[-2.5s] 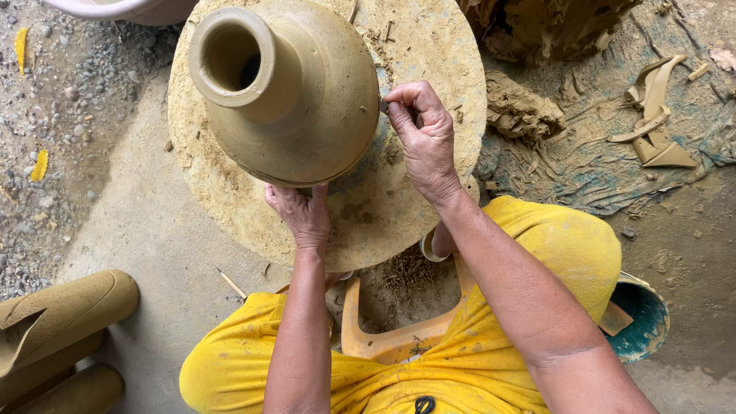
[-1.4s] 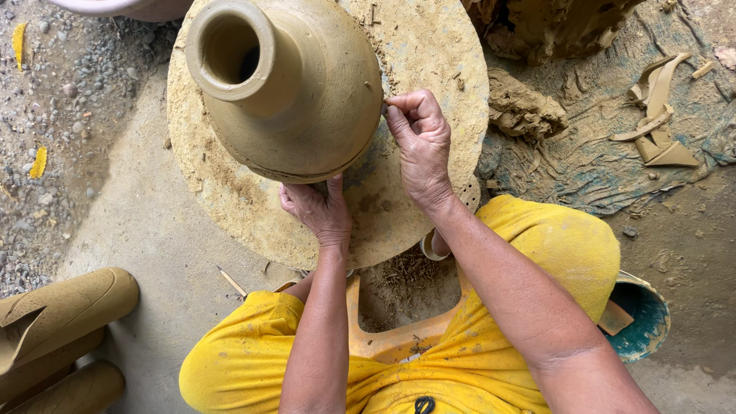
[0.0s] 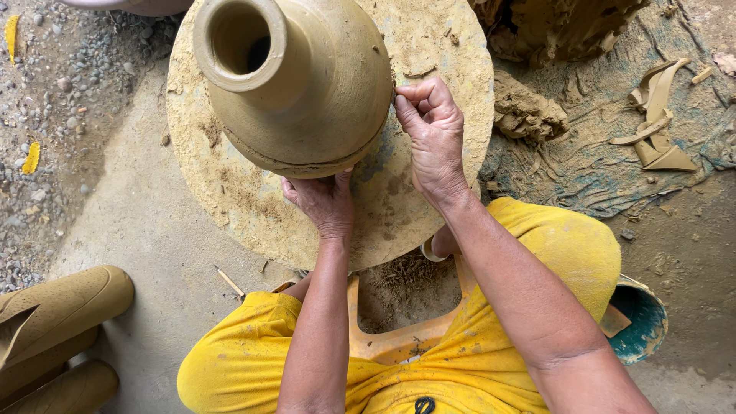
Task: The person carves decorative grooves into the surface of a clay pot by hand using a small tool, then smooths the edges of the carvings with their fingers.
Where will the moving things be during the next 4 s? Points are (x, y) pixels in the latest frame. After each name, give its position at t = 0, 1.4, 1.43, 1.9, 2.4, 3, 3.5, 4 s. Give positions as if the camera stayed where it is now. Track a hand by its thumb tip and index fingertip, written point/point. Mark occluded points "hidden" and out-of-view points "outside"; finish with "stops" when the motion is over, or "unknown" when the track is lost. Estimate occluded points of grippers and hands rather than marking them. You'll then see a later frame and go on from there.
clay vase: (296, 83) (296, 81) (296, 81) (300, 79) (297, 77) (299, 78) (294, 73) (309, 64)
small metal carving blade: (394, 94) (392, 93) (392, 93) (393, 91) (393, 88) (391, 90) (391, 96) (417, 108)
left hand: (349, 161)/(291, 150) (336, 163)/(290, 142) (337, 163)/(290, 142) (342, 161)/(294, 144) (349, 156)/(292, 143) (354, 154)/(297, 148) (360, 146)/(283, 148) (292, 210)/(298, 214)

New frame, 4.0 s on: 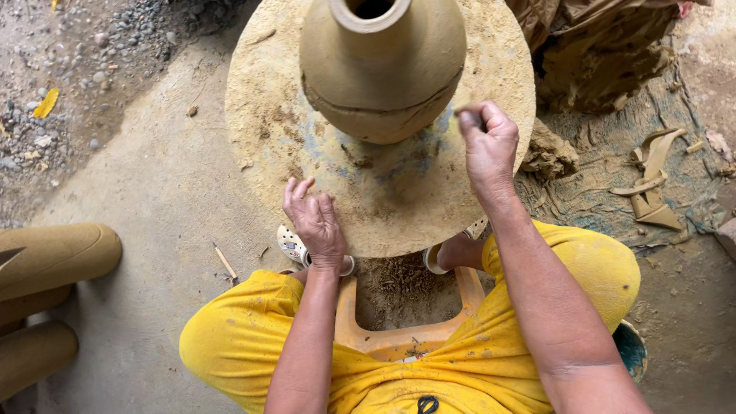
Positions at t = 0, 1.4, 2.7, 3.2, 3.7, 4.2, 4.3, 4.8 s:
clay vase: (382, 60) (362, 58) (333, 66) stops
round pottery turntable: (381, 113) (369, 116) (369, 116) (371, 128) (373, 118) (369, 118) stops
small metal carving blade: (471, 118) (448, 134) (511, 359) (416, 224) (405, 223) stops
left hand: (329, 191)/(331, 198) (299, 92)/(295, 84) (384, 247)/(353, 214) (333, 196)/(294, 174) (316, 189)/(280, 163) (300, 177)/(270, 152) stops
right hand: (462, 113)/(456, 115) (465, 121)/(456, 123) (484, 216)/(468, 188) (417, 134)/(403, 123) (451, 124)/(448, 115) (447, 75)/(416, 34) (446, 75)/(416, 39) (412, 113)/(425, 128)

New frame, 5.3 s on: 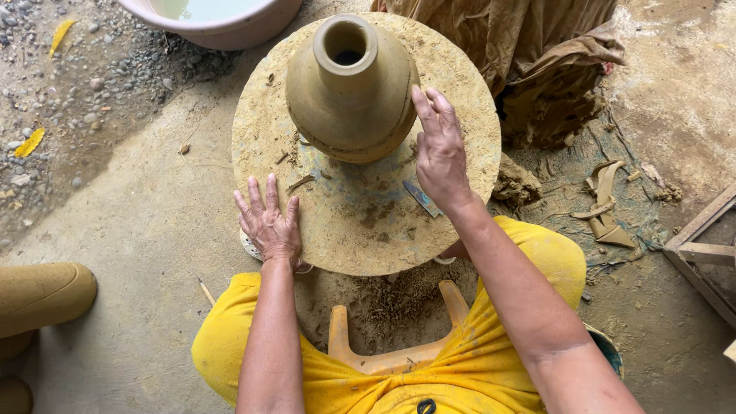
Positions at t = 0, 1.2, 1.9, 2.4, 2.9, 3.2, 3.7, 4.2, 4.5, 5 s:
clay vase: (351, 90) (351, 90) (362, 99) (398, 127) (374, 98) (370, 96) (351, 93) stops
small metal carving blade: (421, 198) (454, 123) (430, 58) (435, 53) (438, 50) (434, 51) (474, 94) (419, 147) (417, 139) (419, 128)
left hand: (298, 198)/(271, 177) (292, 178)/(297, 186) (257, 112)/(306, 86) (256, 130)/(312, 88) (269, 97)/(320, 82) (271, 98)/(316, 79) (271, 184)/(231, 182) (278, 207)/(257, 219) (298, 225)/(275, 240) (302, 234)/(277, 247)
right hand: (426, 132)/(413, 91) (457, 134)/(449, 139) (430, 80)/(433, 81) (475, 75)/(463, 78) (440, 73)/(438, 77) (440, 71)/(435, 76) (482, 104)/(481, 89) (433, 151)/(429, 139) (429, 147)/(426, 135) (433, 132)/(430, 126)

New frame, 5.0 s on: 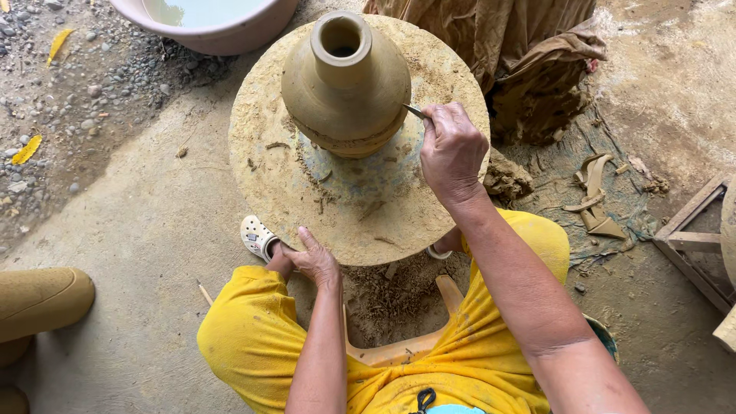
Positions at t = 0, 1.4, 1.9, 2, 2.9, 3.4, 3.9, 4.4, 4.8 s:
round pottery turntable: (359, 139) (357, 137) (358, 137) (358, 137) (357, 123) (369, 133) (363, 138) (360, 146) (364, 140)
small metal carving blade: (415, 112) (366, 172) (388, 215) (396, 193) (378, 180) stops
left hand: (301, 227)/(276, 241) (314, 229)/(279, 246) (353, 227)/(345, 235) (337, 224)/(328, 243) (344, 213)/(316, 189) (287, 210)/(269, 195) (282, 196)/(255, 185) (250, 193)/(216, 200) (249, 186)/(217, 192)
right hand: (428, 119)/(425, 112) (380, 174)/(374, 177) (403, 214)/(397, 216) (409, 193)/(403, 196) (544, 198)/(566, 190) (551, 348)/(547, 345) (574, 290)/(588, 289) (437, 131)/(418, 92) (433, 132)/(413, 96)

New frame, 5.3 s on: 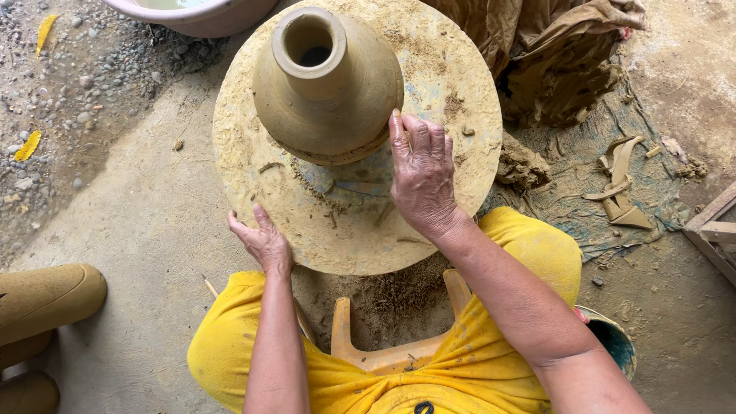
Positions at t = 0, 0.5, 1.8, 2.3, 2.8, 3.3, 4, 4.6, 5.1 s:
left hand: (258, 205)/(228, 213) (245, 218)/(228, 224) (242, 209)/(229, 214) (270, 224)/(253, 235) (285, 229)/(263, 243) (279, 234)/(259, 246) (255, 214)/(241, 221) (286, 231)/(270, 246) (310, 238)/(281, 256)
right hand: (413, 147)/(398, 108) (404, 116)/(405, 78) (414, 138)/(396, 104) (396, 153)/(394, 116) (392, 161)/(390, 126) (397, 140)/(394, 122) (378, 161)/(387, 113) (368, 175)/(391, 129) (377, 163)/(388, 132)

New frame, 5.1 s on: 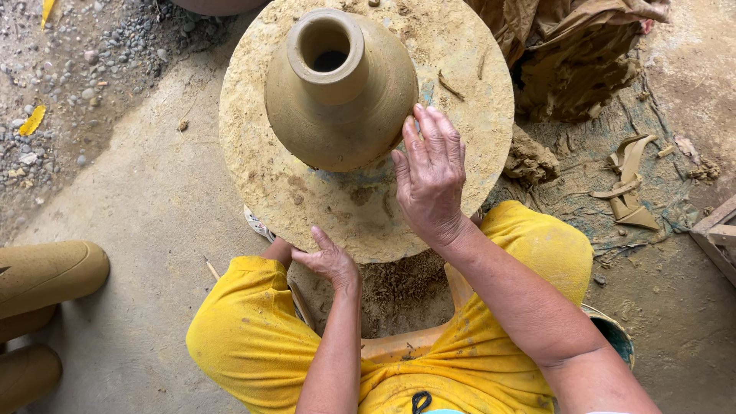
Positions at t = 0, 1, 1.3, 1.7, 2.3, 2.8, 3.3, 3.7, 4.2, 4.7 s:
clay vase: (340, 91) (340, 91) (340, 91) (340, 91) (340, 91) (340, 91) (340, 91) (351, 92) (354, 90) (365, 93)
left hand: (316, 226)/(286, 243) (353, 199)/(304, 155) (368, 200)/(313, 159) (367, 198)/(318, 165) (356, 187)/(309, 156) (369, 188)/(318, 163) (357, 171)/(315, 144) (362, 171)/(321, 148) (369, 171)/(327, 152) (367, 176)/(329, 142)
right hand: (393, 153)/(406, 122) (427, 139)/(417, 104) (417, 158)/(416, 120) (426, 145)/(423, 119) (415, 133)/(417, 89) (419, 152)/(429, 111) (444, 126)/(429, 88) (436, 151)/(429, 112) (427, 168)/(425, 124) (447, 117)/(442, 80)

